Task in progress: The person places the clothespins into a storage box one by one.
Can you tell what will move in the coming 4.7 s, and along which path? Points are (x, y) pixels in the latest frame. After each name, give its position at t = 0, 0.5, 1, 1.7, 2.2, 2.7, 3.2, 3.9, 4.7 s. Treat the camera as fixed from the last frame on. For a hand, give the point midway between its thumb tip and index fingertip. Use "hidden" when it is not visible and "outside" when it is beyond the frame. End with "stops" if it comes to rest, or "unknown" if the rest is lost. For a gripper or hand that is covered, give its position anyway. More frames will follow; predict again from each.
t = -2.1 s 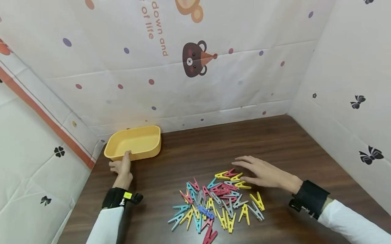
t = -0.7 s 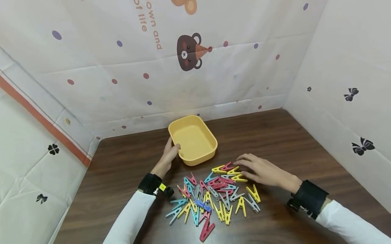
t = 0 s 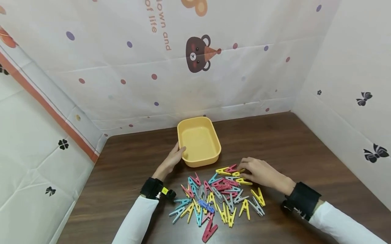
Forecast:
yellow clothespin: (237, 174) (239, 171) (215, 121) (198, 131) stops
red clothespin: (232, 183) (232, 183) (232, 183) (232, 183) (232, 183) (232, 183) (232, 183) (229, 180) (206, 107)
right hand: (241, 176) (242, 174) (215, 125) (202, 131) (203, 129) (209, 135) (237, 191) (234, 185) (210, 110)

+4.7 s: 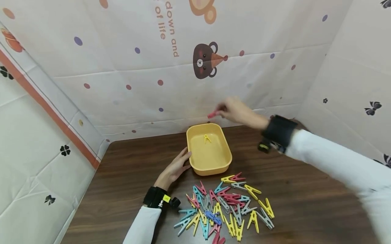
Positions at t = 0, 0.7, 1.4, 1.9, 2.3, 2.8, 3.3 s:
red clothespin: (213, 115) (207, 127) (207, 134) stops
yellow clothespin: (266, 208) (266, 208) (266, 208) (266, 208) (268, 208) (266, 190) (210, 125)
right hand: (216, 117) (207, 129) unknown

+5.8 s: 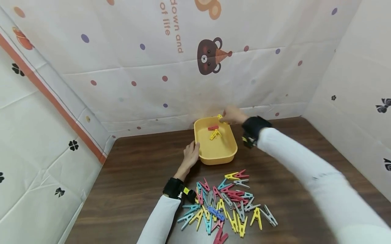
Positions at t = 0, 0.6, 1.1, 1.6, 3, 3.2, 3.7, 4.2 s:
yellow clothespin: (221, 118) (218, 124) (216, 129) stops
right hand: (226, 123) (215, 129) (223, 122) (250, 191) (240, 191) (238, 192) (240, 186) (240, 185)

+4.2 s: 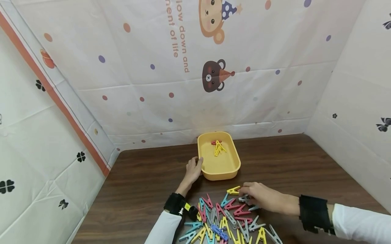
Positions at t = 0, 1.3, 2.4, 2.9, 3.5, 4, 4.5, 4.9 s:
gray clothespin: (246, 199) hidden (222, 149) stops
red clothespin: (243, 191) (243, 191) (243, 191) (244, 192) (228, 133) (220, 140) (213, 147) (213, 147)
right hand: (243, 202) (218, 144) (247, 177) (249, 195) (231, 139) (218, 143) (220, 138) (242, 149)

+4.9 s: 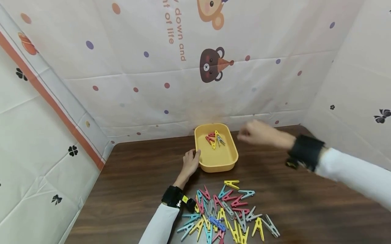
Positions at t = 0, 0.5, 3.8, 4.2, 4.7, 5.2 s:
light blue clothespin: (247, 194) (245, 195) (212, 136) stops
gray clothespin: (271, 226) (271, 226) (261, 215) (259, 205) (255, 181) (215, 119)
right hand: (241, 141) (256, 210) (260, 214) (258, 207) (252, 179) (215, 125)

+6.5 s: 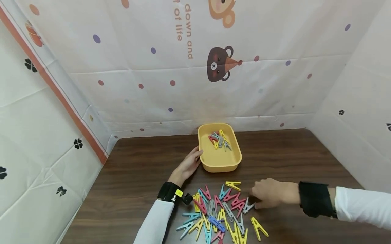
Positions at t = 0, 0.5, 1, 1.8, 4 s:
gray clothespin: (248, 206) (248, 209) (249, 200) (215, 136) (217, 140)
yellow clothespin: (258, 228) (258, 228) (258, 228) (258, 228) (270, 183)

